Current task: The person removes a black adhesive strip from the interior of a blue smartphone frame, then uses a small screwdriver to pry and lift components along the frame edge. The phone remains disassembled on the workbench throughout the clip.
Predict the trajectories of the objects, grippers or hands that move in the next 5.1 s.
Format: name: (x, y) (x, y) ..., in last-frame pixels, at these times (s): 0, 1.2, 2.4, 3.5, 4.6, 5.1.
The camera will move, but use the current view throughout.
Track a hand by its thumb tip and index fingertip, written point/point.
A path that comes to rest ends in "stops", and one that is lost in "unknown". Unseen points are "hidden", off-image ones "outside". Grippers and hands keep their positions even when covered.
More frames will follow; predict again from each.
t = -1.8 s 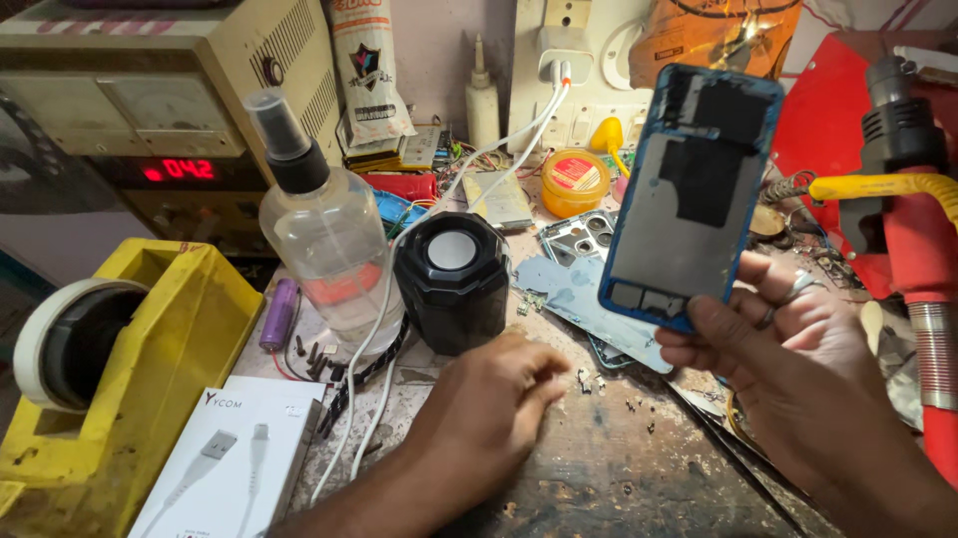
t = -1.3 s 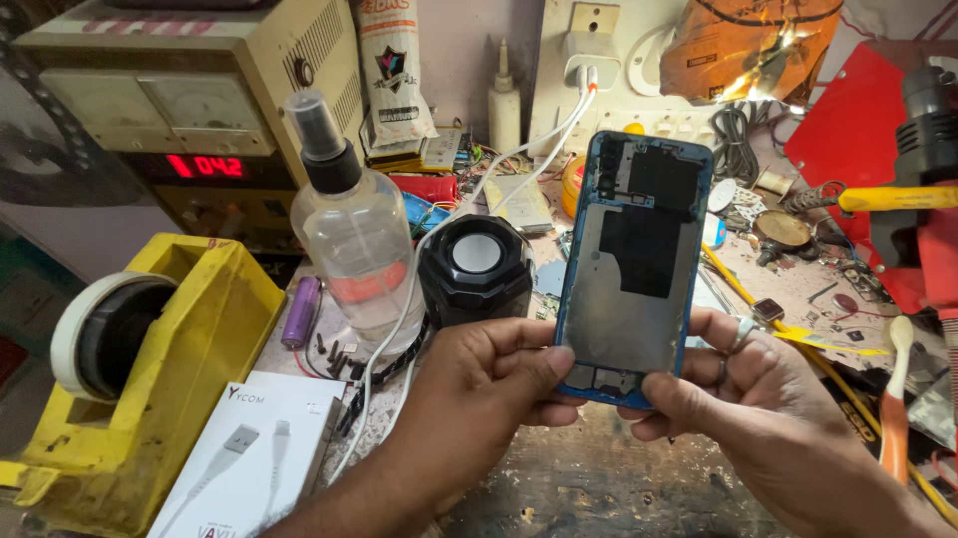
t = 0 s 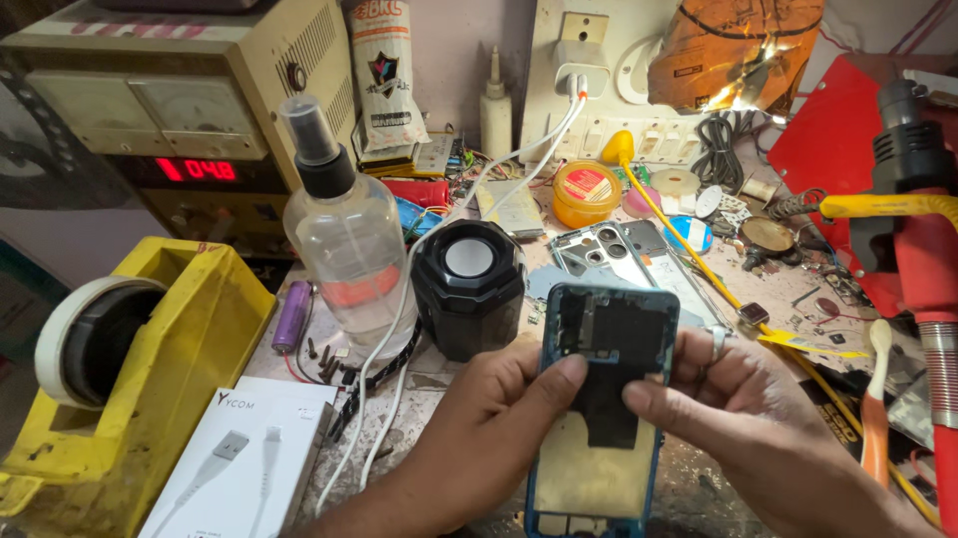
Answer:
blue smartphone with open back: (602, 418) (608, 451) (605, 429) outside outside outside
left hand: (581, 369)/(609, 394) (573, 372)/(596, 384) (539, 349)/(574, 336) outside outside outside
right hand: (640, 397)/(615, 361) (651, 367)/(649, 327) (725, 289)/(651, 289) outside/(662, 531) outside/(758, 511) outside

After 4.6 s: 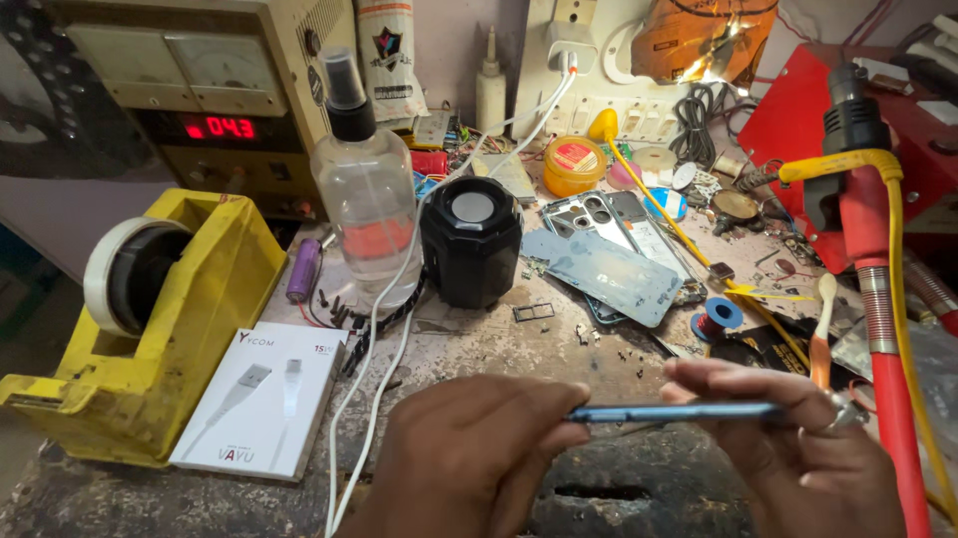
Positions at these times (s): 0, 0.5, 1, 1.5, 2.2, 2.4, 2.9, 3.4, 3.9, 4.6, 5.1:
blue smartphone with open back: (659, 412) (629, 446) (636, 450) (638, 449) (611, 392) (606, 394) (611, 413) (611, 410) (632, 414) (641, 431) (632, 443)
left hand: (581, 436)/(574, 396) (602, 456)/(582, 417) (604, 479)/(595, 430) (600, 489)/(586, 442) (603, 414)/(577, 381) (603, 416)/(582, 381) (608, 423)/(610, 389) (588, 415)/(591, 394) (581, 424)/(609, 402) (667, 466)/(635, 411) (667, 469)/(640, 423)
right hand: (723, 412)/(717, 390) (680, 445)/(679, 422) (714, 449)/(722, 417) (705, 442)/(714, 420) (712, 421)/(694, 388) (692, 408)/(664, 371) (705, 427)/(701, 385) (677, 486)/(685, 400) (703, 481)/(691, 430) (680, 446)/(670, 400) (668, 456)/(678, 419)

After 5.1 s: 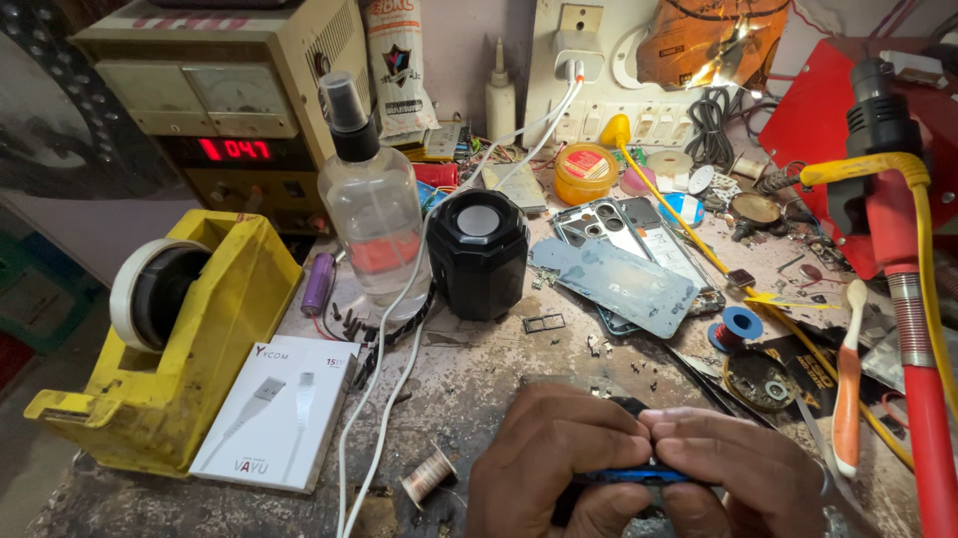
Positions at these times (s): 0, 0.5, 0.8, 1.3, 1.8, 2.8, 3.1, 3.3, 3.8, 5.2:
blue smartphone with open back: (629, 466) (631, 465) (632, 470) (625, 415) (649, 445) (647, 475) (639, 466) (708, 385) (587, 443) (535, 425)
small wire spool with green label: (427, 474) (427, 474) (427, 474) (427, 474) (427, 474) (427, 474) (411, 447) (403, 433) (389, 407) (426, 347)
left hand: (656, 498)/(633, 448) (653, 509)/(627, 447) (643, 508)/(623, 457) (630, 484)/(599, 379) (624, 465)/(649, 416) (637, 414)/(613, 431) (657, 393)/(635, 398) (523, 369)/(510, 338) (399, 426)/(398, 381) (410, 404)/(433, 366)
right hand: (670, 479)/(680, 440) (680, 493)/(675, 441) (658, 500)/(654, 449) (677, 449)/(687, 416) (675, 458)/(690, 427) (697, 409)/(679, 391) (728, 405)/(709, 402) (855, 402)/(843, 367) (693, 468)/(696, 405) (581, 500)/(628, 370)

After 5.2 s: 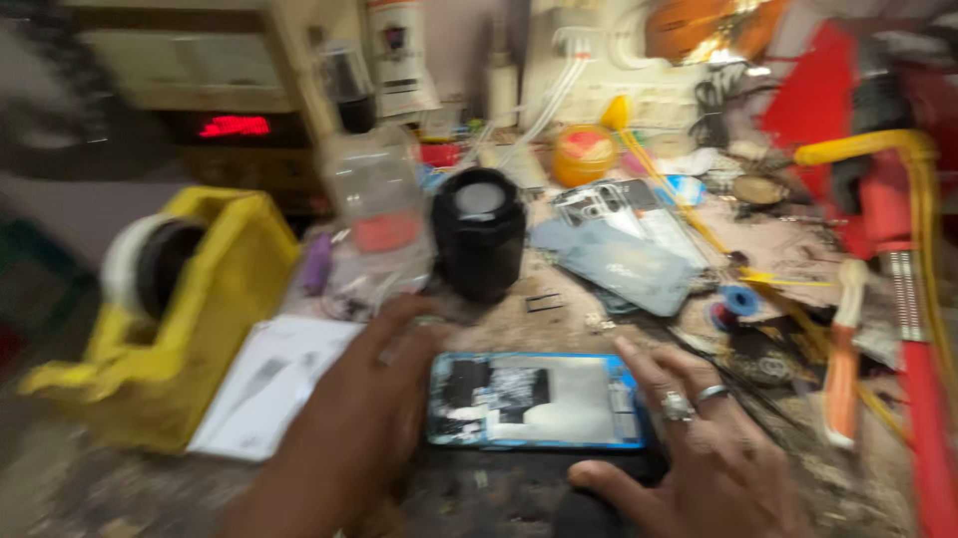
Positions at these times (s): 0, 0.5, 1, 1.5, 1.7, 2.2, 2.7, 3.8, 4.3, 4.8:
left hand: (414, 376)/(437, 338) outside outside outside outside outside outside/(109, 518) (492, 433)/(470, 414) (531, 428)/(510, 392) (748, 536)/(705, 403)
right hand: (584, 468)/(631, 341) (547, 461)/(586, 384) (543, 471)/(584, 408) (553, 469)/(591, 407) (550, 465)/(588, 407) (552, 490)/(598, 413) (552, 457)/(591, 377) (548, 445)/(594, 368) (567, 440)/(619, 360) (700, 470)/(679, 435)

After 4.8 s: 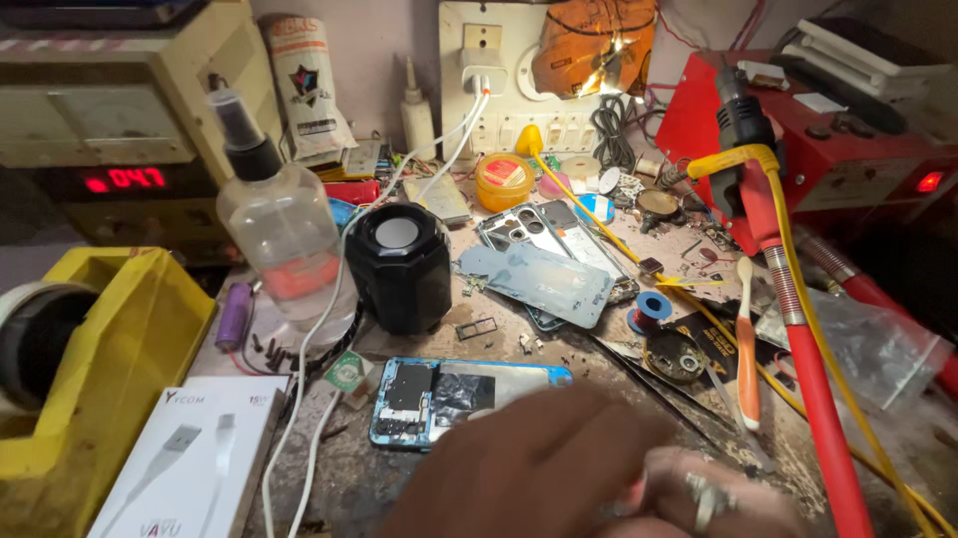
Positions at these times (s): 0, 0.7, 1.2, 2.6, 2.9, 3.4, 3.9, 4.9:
small red and grey screwdriver: (635, 493) (625, 316) (612, 327) (627, 275) (629, 274) (624, 276) (616, 286) (652, 281)
left hand: (653, 537)/(613, 412) (550, 439)/(520, 371) (541, 431)/(517, 370) (577, 346)/(564, 339) (575, 349)/(564, 342) (570, 354)/(565, 343) (575, 357)/(567, 348) (580, 357)/(564, 344)
right hand: (624, 477)/(601, 445) (610, 353)/(650, 278) (602, 357)/(639, 298) (604, 306)/(674, 221) (602, 306)/(675, 221) (600, 310)/(669, 221) (596, 321)/(659, 238) (615, 309)/(706, 218)

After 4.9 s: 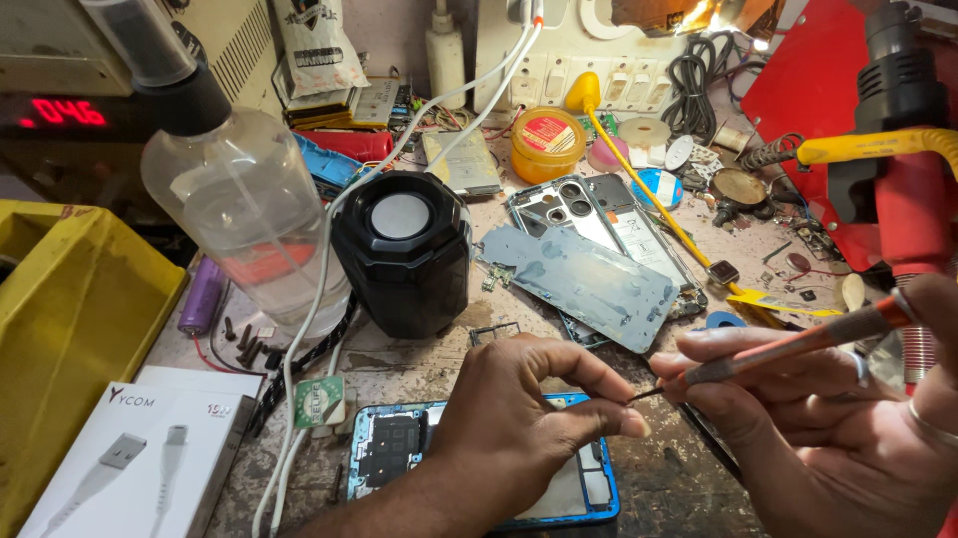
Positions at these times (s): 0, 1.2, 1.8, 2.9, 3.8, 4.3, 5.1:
small red and grey screwdriver: (778, 350) (633, 342) (622, 363) (621, 375) (633, 354) (624, 363) (652, 339)
left hand: (641, 434)/(617, 404) (533, 418)/(583, 399) (561, 432)/(558, 387) (566, 503)/(559, 449) (560, 470)/(533, 466) (595, 525)/(537, 463) (594, 520)/(547, 425)
right hand: (706, 376)/(907, 267) (622, 396)/(675, 290) (638, 391)/(670, 308) (617, 404)/(601, 393) (617, 390)/(675, 307) (614, 395)/(668, 315) (647, 366)/(703, 288)

